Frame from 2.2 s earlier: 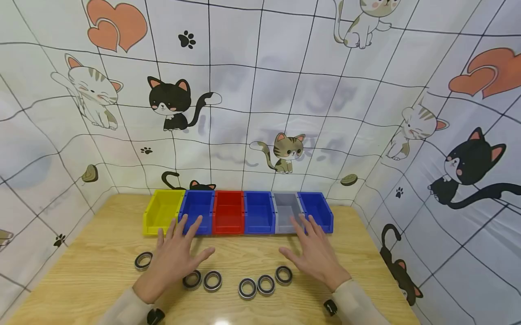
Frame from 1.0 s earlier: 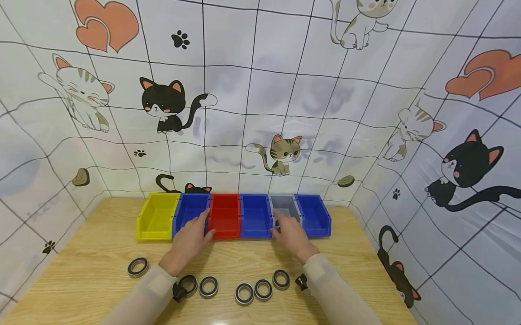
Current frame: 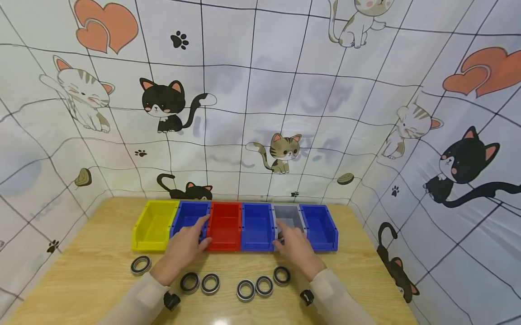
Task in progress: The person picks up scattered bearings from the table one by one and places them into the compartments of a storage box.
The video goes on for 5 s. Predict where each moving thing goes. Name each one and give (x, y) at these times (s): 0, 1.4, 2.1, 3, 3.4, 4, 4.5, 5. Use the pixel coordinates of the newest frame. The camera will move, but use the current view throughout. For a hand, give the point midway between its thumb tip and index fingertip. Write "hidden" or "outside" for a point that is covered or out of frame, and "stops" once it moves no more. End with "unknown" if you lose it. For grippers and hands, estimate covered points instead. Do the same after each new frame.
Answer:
black and silver ring bearing: (282, 275) (282, 275) (281, 275) (293, 262) (305, 242) (318, 228) (315, 228) (315, 232)
right hand: (278, 231) (280, 259) (279, 281) (290, 266) (303, 244) (315, 229) (315, 231) (317, 236)

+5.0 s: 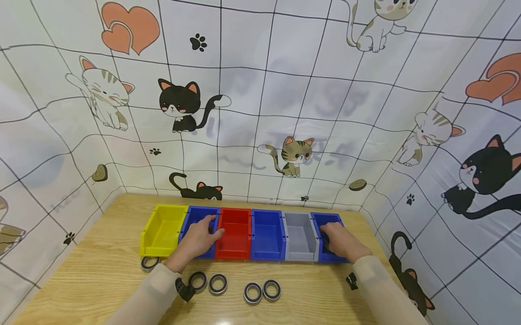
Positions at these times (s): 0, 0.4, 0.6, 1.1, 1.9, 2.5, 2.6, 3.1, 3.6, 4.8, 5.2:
black and silver ring bearing: (272, 290) (272, 290) (272, 290) (272, 290) (272, 290) (272, 290) (272, 290) (272, 290) (272, 290) (291, 258) (298, 243)
right hand: (327, 242) (325, 229) (324, 229) (302, 243) (270, 285) (269, 295) (268, 295) (269, 294) (270, 294) (289, 260) (296, 246)

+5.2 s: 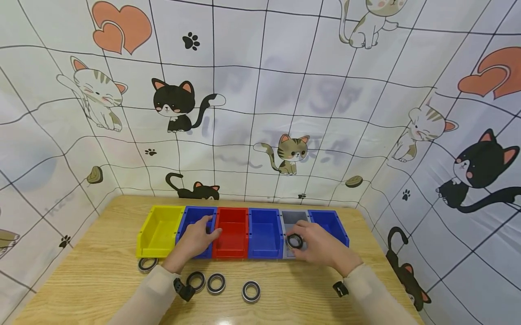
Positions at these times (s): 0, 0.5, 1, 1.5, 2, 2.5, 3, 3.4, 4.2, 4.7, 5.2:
right hand: (293, 244) (294, 234) (292, 236) (291, 236) (292, 236) (291, 236) (291, 235) (290, 238) (258, 279) (246, 296) (247, 300)

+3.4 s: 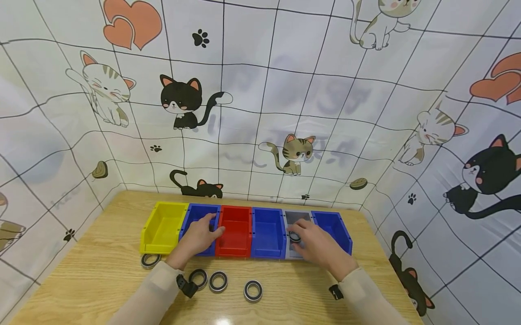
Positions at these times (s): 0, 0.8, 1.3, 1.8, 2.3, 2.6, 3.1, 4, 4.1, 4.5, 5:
black and silver ring bearing: (253, 291) (253, 291) (253, 291) (253, 292) (253, 292) (253, 292) (255, 283) (265, 251) (266, 247) (268, 235) (265, 231)
right hand: (294, 238) (261, 279) (248, 296) (249, 299) (249, 301) (249, 300) (252, 290) (261, 256) (261, 253) (264, 241) (264, 235)

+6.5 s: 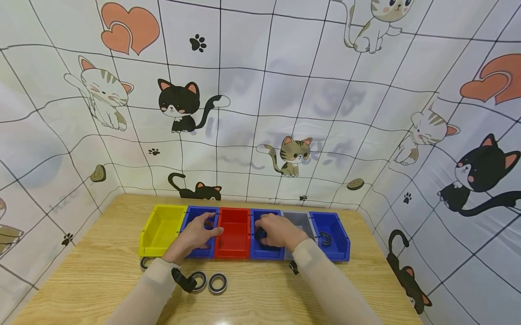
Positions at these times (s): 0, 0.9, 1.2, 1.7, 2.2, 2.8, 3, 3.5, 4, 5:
black and silver ring bearing: (217, 283) (217, 283) (217, 283) (217, 283) (217, 283) (219, 285) (218, 286) (220, 283) (224, 269) (236, 237)
left hand: (222, 222) (222, 222) (222, 222) (224, 224) (233, 276) (227, 294) (227, 294) (229, 291) (232, 276) (242, 241)
right hand: (262, 237) (283, 221) stops

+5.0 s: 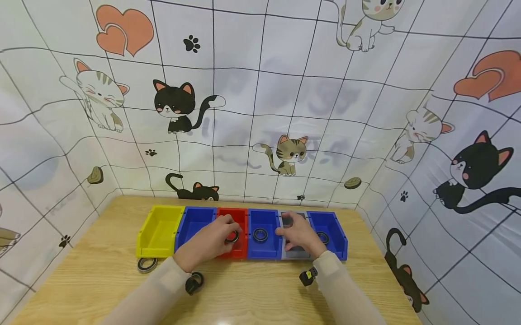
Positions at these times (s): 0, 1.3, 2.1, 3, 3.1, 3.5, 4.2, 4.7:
left hand: (238, 241) (239, 239) (236, 260) (207, 287) stops

